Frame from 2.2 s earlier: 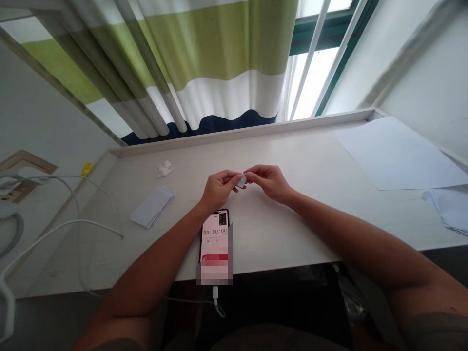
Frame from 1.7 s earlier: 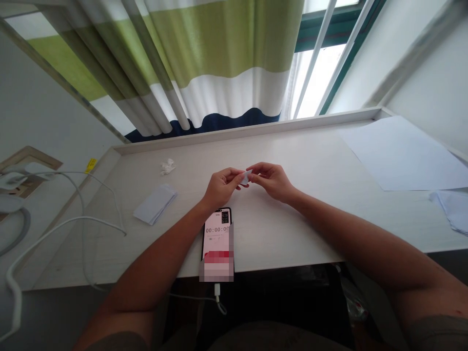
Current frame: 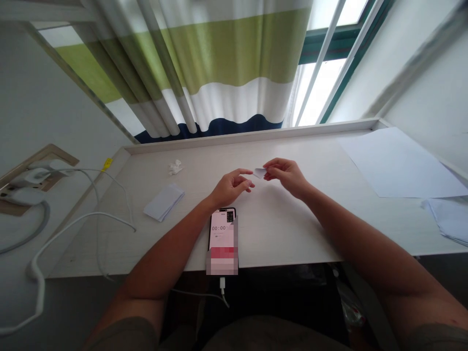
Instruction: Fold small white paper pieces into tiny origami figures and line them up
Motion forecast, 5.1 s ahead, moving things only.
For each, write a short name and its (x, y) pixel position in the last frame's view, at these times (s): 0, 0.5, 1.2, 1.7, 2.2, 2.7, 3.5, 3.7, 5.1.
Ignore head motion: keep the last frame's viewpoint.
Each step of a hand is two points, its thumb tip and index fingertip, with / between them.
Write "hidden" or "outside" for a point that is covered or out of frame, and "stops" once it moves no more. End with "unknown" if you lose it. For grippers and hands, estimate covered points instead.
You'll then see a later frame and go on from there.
small folded white paper figure: (260, 174) (306, 195) (435, 194) stops
small white paper piece: (163, 202) (163, 202) (163, 202) (163, 202) (163, 202) (154, 204) (162, 205) (156, 201) (185, 195)
stack of small white paper slips: (164, 203) (164, 203) (164, 203) (164, 203) (164, 203) (153, 209) (162, 212) (160, 210) (156, 204)
left hand: (251, 183)/(254, 176) (230, 200)/(232, 196) (377, 215)/(380, 202) (150, 235)/(155, 221) (159, 223)/(161, 214) (156, 214)/(143, 198) (153, 214)/(160, 211) (145, 212)/(152, 209) (146, 204)/(143, 202)
right hand: (264, 170)/(265, 169) (311, 199)/(312, 195) (367, 210)/(372, 190) (178, 215)/(167, 213) unknown

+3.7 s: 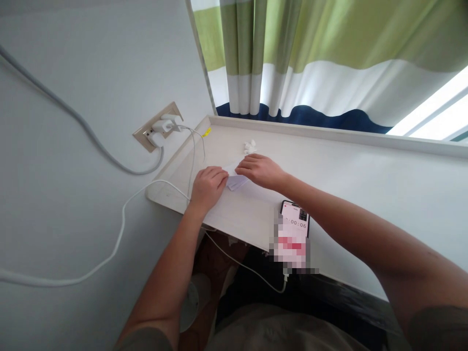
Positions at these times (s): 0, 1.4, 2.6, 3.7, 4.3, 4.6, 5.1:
small white paper piece: (235, 172) (267, 175) (341, 184) (350, 190) (352, 193) (349, 187) (345, 184)
stack of small white paper slips: (235, 180) (231, 173) (247, 175) stops
left hand: (225, 177)/(229, 177) (224, 171)/(221, 168) (343, 180)/(329, 174) (362, 183)/(333, 194) (368, 188)/(341, 194) (366, 190)/(338, 193) (365, 187)/(338, 187)
right hand: (239, 172)/(237, 175) (271, 158)/(277, 164) (363, 180)/(358, 184) (376, 181)/(355, 190) (382, 180)/(358, 189) (379, 180)/(354, 192) (367, 185)/(347, 195)

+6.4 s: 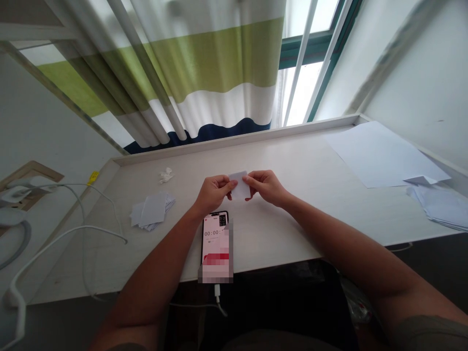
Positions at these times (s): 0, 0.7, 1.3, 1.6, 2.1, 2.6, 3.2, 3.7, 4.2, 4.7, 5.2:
left hand: (242, 182)/(235, 189) (237, 180)/(237, 182) (240, 183)/(237, 178) (240, 182)/(237, 185) (242, 184)/(239, 190) (244, 186)/(242, 192) (243, 184)/(238, 188) (245, 185)/(237, 193) (245, 185)/(240, 186) stops
right hand: (242, 177)/(242, 187) (243, 183)/(238, 183) (240, 183)/(241, 183) (239, 182)/(243, 184) (241, 178)/(243, 183) (243, 172)/(247, 186) (238, 181)/(244, 195) (240, 181)/(246, 196) (241, 179)/(245, 190) (239, 184)/(242, 188) (238, 185)/(240, 186)

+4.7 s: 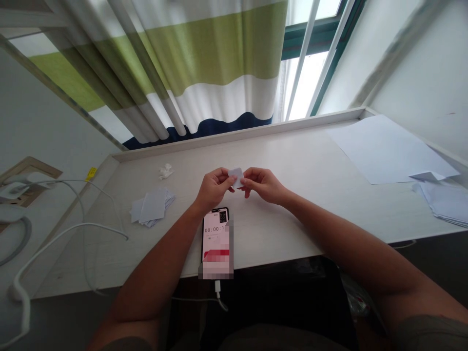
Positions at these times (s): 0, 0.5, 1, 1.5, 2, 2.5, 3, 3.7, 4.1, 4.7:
left hand: (242, 178)/(237, 180) (241, 176)/(238, 180) (241, 179)/(235, 171) (242, 185)/(235, 172) (244, 186)/(238, 181) (243, 181)/(238, 180) (241, 179)/(232, 172) (244, 179)/(239, 179) (242, 178)/(241, 179) (240, 174)/(239, 177)
right hand: (240, 180)/(242, 184) (238, 181)/(240, 182) (241, 182)/(235, 183) (242, 184)/(239, 186) (240, 182)/(244, 182) (243, 178)/(241, 180) (240, 185)/(243, 182) (239, 179)/(243, 180) (241, 175)/(247, 177) (243, 174)/(245, 172)

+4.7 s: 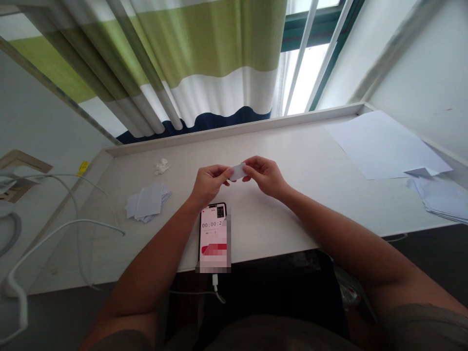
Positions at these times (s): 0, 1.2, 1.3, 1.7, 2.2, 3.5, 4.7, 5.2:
left hand: (238, 169)/(236, 171) (237, 169)/(235, 167) (238, 170)/(235, 168) (235, 169)/(230, 168) (237, 169)/(232, 167) (233, 165)/(228, 167) (240, 176)/(231, 164) (242, 180)/(235, 165)
right hand: (241, 169)/(243, 167) (235, 181)/(232, 167) (236, 181)/(233, 166) (239, 173)/(237, 164) (239, 172)/(236, 167) (238, 179)/(234, 176) (239, 174)/(238, 173) (238, 173)/(241, 174)

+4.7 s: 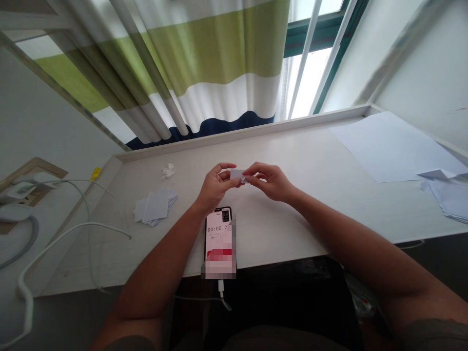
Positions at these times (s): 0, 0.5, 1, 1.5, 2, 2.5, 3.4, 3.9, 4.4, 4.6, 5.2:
small white paper piece: (238, 175) (239, 177) (240, 179) (245, 180) (246, 178) (247, 181) (241, 176) (246, 183) (243, 176) (243, 176) (242, 183)
left hand: (245, 180)/(236, 168) (247, 184)/(239, 169) (245, 176)/(243, 176) (250, 182)/(243, 181) (250, 179)/(245, 178) (251, 184)/(246, 182) (243, 171)/(240, 172) (243, 171)/(241, 177) (240, 168)/(238, 173) (239, 169)/(238, 174) (243, 172)/(240, 179)

